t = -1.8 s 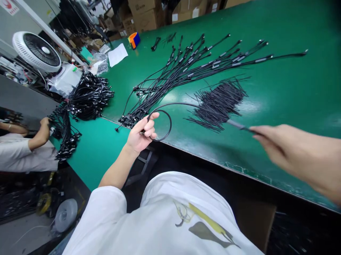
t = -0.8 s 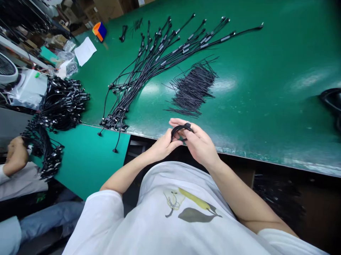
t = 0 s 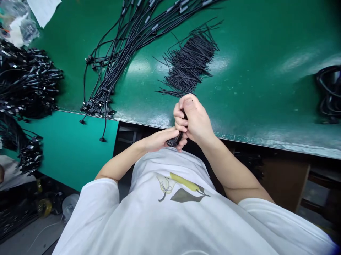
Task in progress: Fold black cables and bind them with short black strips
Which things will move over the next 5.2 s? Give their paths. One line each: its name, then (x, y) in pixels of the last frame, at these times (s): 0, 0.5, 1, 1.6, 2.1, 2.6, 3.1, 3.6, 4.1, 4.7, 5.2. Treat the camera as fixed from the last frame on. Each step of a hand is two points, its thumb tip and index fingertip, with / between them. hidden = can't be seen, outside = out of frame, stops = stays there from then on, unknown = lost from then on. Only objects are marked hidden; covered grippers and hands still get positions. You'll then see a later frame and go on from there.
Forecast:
black cable: (178, 133) (184, 125) (191, 114) (182, 97) (189, 107) (186, 112) (183, 110) (179, 109) (176, 110) (180, 113) (182, 113)
short black twist tie: hidden hidden hidden (207, 86) hidden hidden hidden hidden (178, 109) (181, 117) (180, 119)
left hand: (180, 129)/(185, 138) (187, 121)/(190, 131) (193, 116)/(187, 128) (181, 97)/(186, 98) (181, 116)/(190, 113) (180, 117)/(185, 111) (178, 117)/(184, 109) (176, 115)/(182, 117) (173, 115)/(179, 117) (183, 126)/(185, 134) (183, 118)/(188, 124)
right hand: (186, 97)/(182, 108) (192, 83)/(187, 95) (202, 88)/(191, 101) (208, 84)/(209, 88) (183, 121)/(181, 120) (182, 126)/(182, 122) (179, 122)/(184, 127) (178, 121)/(181, 124) (179, 105)/(184, 115) (184, 115)/(187, 123) (179, 121)/(182, 129)

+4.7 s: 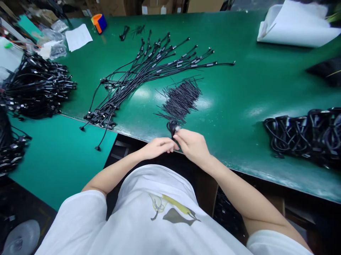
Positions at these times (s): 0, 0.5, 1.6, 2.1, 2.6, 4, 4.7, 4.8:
black cable: (174, 132) (175, 133) (212, 120) hidden hidden hidden hidden hidden
black cable: hidden hidden hidden hidden hidden (95, 28) (161, 117) (150, 111)
left hand: (175, 143)/(177, 151) (176, 136)/(180, 143) (168, 121)/(170, 123) (131, 115)/(130, 111) (97, 113)/(100, 113) (53, 104)/(64, 111) (137, 114)/(143, 123) (125, 108)/(134, 110)
right hand: (177, 134)/(178, 142) (172, 139)/(174, 146) (220, 125)/(223, 118) unknown

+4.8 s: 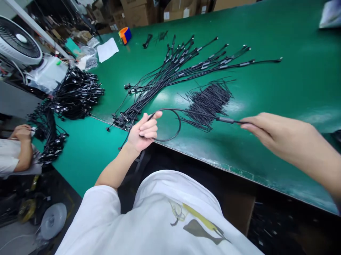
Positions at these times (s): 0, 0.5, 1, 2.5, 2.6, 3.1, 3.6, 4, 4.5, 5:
black cable: (175, 117) (169, 117) (191, 134) (207, 157) (208, 154) (209, 144) (212, 138) (199, 126) (205, 130) (213, 136)
short black twist tie: hidden hidden hidden hidden hidden hidden hidden (222, 115) (236, 112) (207, 145)
left hand: (150, 113)/(159, 116) (155, 114)/(161, 124) (184, 125)/(184, 139) (211, 153)/(213, 163) (212, 153)/(213, 163) (210, 142)/(208, 153) (208, 138)/(207, 149) (195, 127)/(194, 137) (201, 131)/(202, 140) (206, 141)/(210, 136)
right hand: (242, 130)/(241, 125) (229, 147)/(219, 147) (203, 129)/(198, 135) (218, 125)/(205, 135) (217, 125)/(207, 135) (215, 123)/(213, 129) (205, 129)/(210, 135) (224, 113)/(228, 115) (245, 115)/(244, 117) (211, 149)/(210, 153)

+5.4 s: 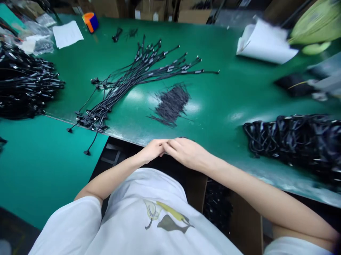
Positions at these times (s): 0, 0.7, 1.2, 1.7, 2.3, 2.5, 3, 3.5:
black cable: (173, 142) (178, 147) (166, 132) (164, 148) (166, 142) (169, 139) (166, 145) (174, 131)
short black twist tie: hidden hidden (167, 134) (164, 149) (166, 143) (167, 143) hidden hidden
left hand: (168, 147)/(168, 152) (171, 150)/(166, 154) (170, 137)/(170, 135) (165, 140)/(173, 143) (167, 139)/(169, 147) (170, 151)/(168, 152) (167, 143)/(169, 146) (165, 126)/(169, 126)
right hand: (170, 150)/(168, 149) (169, 152)/(170, 153) (170, 134)/(169, 142) (168, 146)/(172, 155) (168, 142)/(170, 151) (168, 143)/(171, 146) (172, 145)/(171, 142) (177, 136)/(176, 128)

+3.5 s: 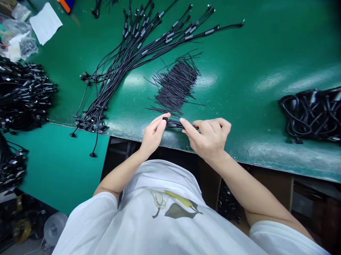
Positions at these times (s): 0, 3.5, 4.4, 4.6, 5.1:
black cable: (177, 125) hidden hidden hidden (278, 102)
black cable: hidden (10, 28) (124, 109) (144, 128) (161, 124)
left hand: (166, 121)/(171, 118) outside (94, 111)/(103, 105) (127, 120)/(142, 119) (148, 122)/(157, 133)
right hand: (182, 130)/(179, 120) outside (199, 127)/(194, 116) (171, 159)/(175, 156) (173, 111)/(172, 127)

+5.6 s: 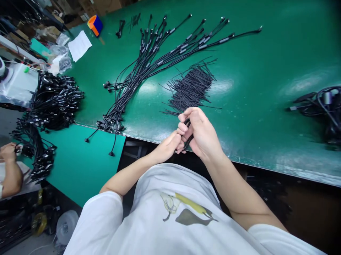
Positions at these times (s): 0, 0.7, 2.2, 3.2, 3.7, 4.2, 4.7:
black cable: (187, 133) (192, 138) (203, 124) (185, 129) (184, 139) (183, 151) (176, 135)
left hand: (180, 133)/(183, 142) (191, 133)/(193, 144) (196, 135)/(195, 140) (186, 134)/(192, 129) (185, 145)/(193, 140) (187, 154)/(188, 151) (183, 137)/(185, 136)
right hand: (192, 111)/(186, 117) (197, 108)/(193, 116) (197, 116)/(196, 120) (191, 138)/(187, 139) (187, 152)/(180, 149) (191, 153)/(187, 155) (184, 138)/(187, 142)

